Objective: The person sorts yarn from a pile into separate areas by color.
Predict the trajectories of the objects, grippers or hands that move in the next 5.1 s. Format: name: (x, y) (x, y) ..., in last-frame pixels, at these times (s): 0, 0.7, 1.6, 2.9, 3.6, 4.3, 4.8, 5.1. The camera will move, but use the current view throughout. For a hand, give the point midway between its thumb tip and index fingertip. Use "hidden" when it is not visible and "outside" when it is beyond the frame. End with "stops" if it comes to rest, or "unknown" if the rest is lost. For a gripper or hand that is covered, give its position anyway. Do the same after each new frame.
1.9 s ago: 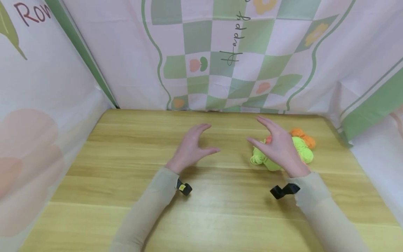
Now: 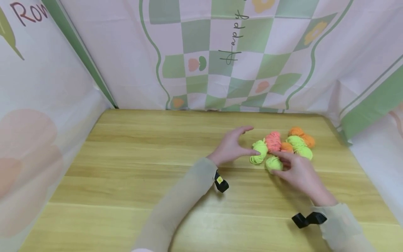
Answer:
small neon green yarn bundle with a loop: (259, 150) (260, 149) (259, 151) (251, 143) (242, 138) (228, 132) (208, 125) (196, 126)
left hand: (265, 140) (272, 149) (271, 151) (260, 143) (251, 137) (237, 132) (216, 126) (205, 126)

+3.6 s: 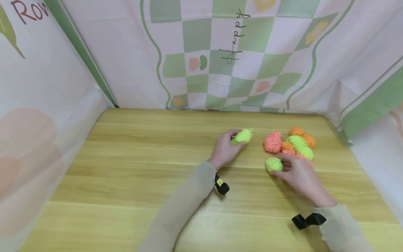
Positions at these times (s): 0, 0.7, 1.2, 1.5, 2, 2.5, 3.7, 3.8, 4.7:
small neon green yarn bundle with a loop: (242, 137) (229, 131) (209, 125) (197, 125) (181, 124) (158, 125) (122, 126) (121, 127) (117, 131)
left hand: (252, 137) (238, 131) (217, 125) (206, 125) (189, 125) (167, 125) (130, 126) (129, 126) (124, 130)

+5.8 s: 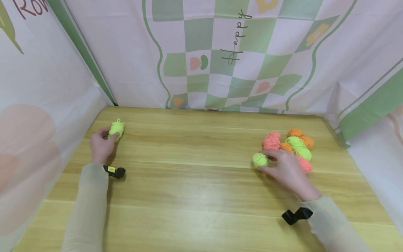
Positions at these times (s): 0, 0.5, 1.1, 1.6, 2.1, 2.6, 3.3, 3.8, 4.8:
small round neon green yarn ball: (260, 160) (245, 158) (224, 161) (208, 167) (194, 170) (180, 166) (163, 147) (158, 134) (147, 114)
right hand: (267, 160) (252, 157) (231, 161) (215, 167) (200, 171) (187, 167) (170, 148) (166, 134) (156, 115)

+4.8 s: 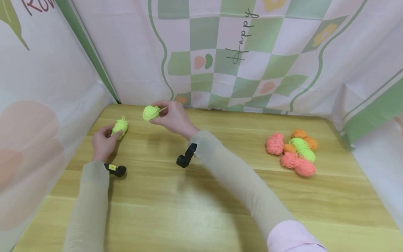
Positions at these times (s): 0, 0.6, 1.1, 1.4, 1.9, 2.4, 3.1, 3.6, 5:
small round neon green yarn ball: (150, 113) (143, 108) (141, 120) (141, 133) (137, 132) (132, 133) stops
right hand: (159, 114) (152, 109) (149, 120) (150, 133) (150, 131) (145, 129) (146, 125) (155, 128) (218, 124)

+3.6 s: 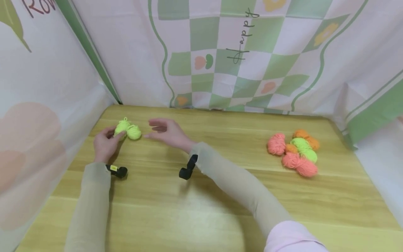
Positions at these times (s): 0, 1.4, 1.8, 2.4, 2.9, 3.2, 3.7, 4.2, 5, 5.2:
right hand: (155, 128) (219, 124) (235, 128) (256, 133) (279, 135) (292, 135) (307, 137) (319, 139) (326, 150) (324, 152)

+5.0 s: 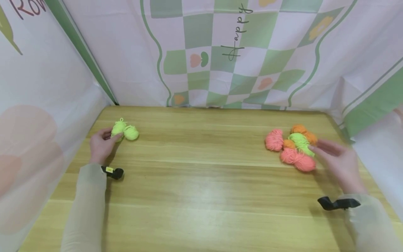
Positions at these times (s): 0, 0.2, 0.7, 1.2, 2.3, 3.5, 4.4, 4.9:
large neon green yarn skein: (302, 144) (302, 144) (302, 144) (302, 144) (302, 143) (302, 135) (284, 134) (267, 139)
right hand: (323, 145) (322, 147) (318, 148) (316, 149) (315, 148) (317, 140) (301, 138) (285, 142)

